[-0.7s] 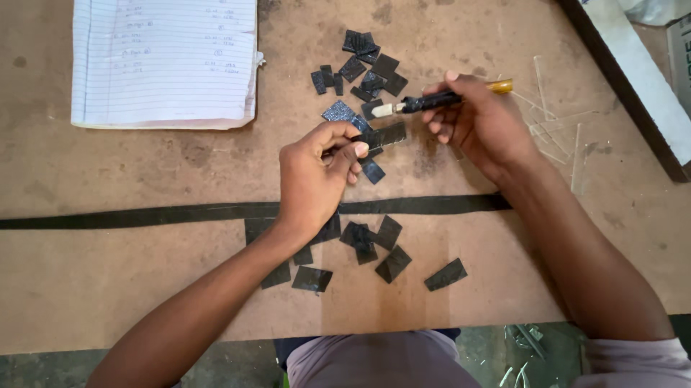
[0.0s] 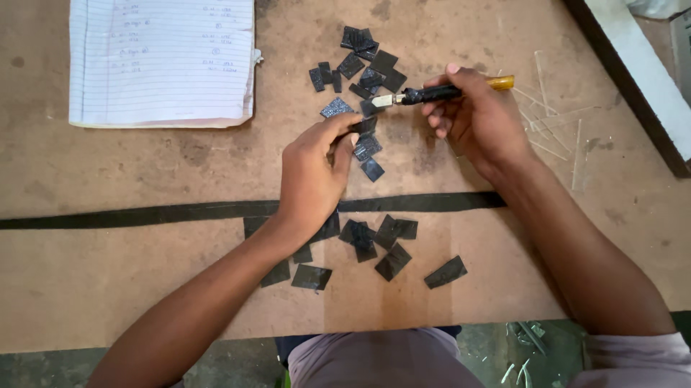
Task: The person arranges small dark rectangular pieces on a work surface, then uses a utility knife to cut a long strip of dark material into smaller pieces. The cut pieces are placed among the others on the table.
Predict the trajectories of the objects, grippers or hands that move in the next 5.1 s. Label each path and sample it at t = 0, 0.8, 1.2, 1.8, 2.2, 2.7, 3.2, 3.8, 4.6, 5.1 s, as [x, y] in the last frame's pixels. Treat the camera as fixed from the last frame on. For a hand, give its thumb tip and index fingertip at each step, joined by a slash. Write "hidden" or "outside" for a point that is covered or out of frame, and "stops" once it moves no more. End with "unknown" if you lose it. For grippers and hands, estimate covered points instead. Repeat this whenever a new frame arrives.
glass cutter with black and amber handle: [437, 93] [449, 86] [455, 81] [458, 82] [444, 93] [438, 101] [434, 103] [429, 103] [453, 86] [458, 85]
dark rectangular glass piece: [364, 126] [345, 112] stops
dark square glass piece: [405, 228] [409, 226] [410, 117] [399, 131] stops
long dark glass piece: [445, 272] [445, 272] [445, 272] [447, 269] [382, 141] [373, 141] [375, 138] [373, 141] [403, 162] [403, 162]
small dark glass fragment: hidden hidden hidden hidden hidden hidden [451, 242] [451, 242] [451, 242] [462, 262]
left hand: [354, 137]/[355, 114] [410, 242]/[405, 213] [445, 275]/[433, 240] [423, 275]/[430, 260] [366, 147]/[365, 136] [364, 145]/[360, 135] [357, 139]/[354, 134] [352, 138]/[332, 146] [433, 254]/[447, 215] [454, 284]/[458, 253]
right hand: [455, 68]/[430, 90] [468, 60]/[445, 78] [475, 56]/[452, 75] [474, 59]/[449, 77] [459, 68]/[436, 88] [451, 74]/[431, 99] [441, 79]/[424, 102] [439, 85]/[424, 104] [472, 66]/[451, 79] [476, 64]/[454, 78]

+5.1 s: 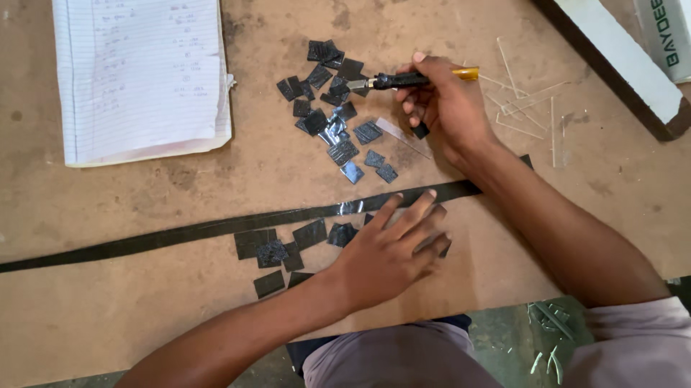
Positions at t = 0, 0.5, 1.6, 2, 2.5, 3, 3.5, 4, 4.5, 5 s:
glass cutter with black and amber handle: [410, 79] [414, 77] [396, 108] [395, 94] [404, 81] [410, 76] [405, 86] [391, 107] [387, 111] [386, 117]
dark rectangular glass piece: [383, 262] [383, 262] [340, 148] hidden hidden hidden hidden hidden hidden hidden
dark rectangular glass piece: [371, 228] [371, 228] [371, 228] [371, 228] [371, 228] [371, 228] [373, 229] [339, 146] [338, 152] [337, 152]
left hand: [433, 270]/[435, 239] [381, 205]/[365, 173] [330, 141]/[319, 135] [326, 140]/[310, 124] [363, 248]/[357, 229] [370, 250]/[371, 224] [371, 243]/[360, 222] [336, 150]/[317, 143] stops
right hand: [422, 57]/[406, 74] [429, 53]/[409, 71] [394, 81]/[386, 103] [402, 72]/[389, 90] [412, 60]/[399, 75] [419, 53]/[403, 70] [411, 63]/[397, 84] [392, 80]/[382, 104] [388, 88]/[377, 113] [386, 90]/[376, 115]

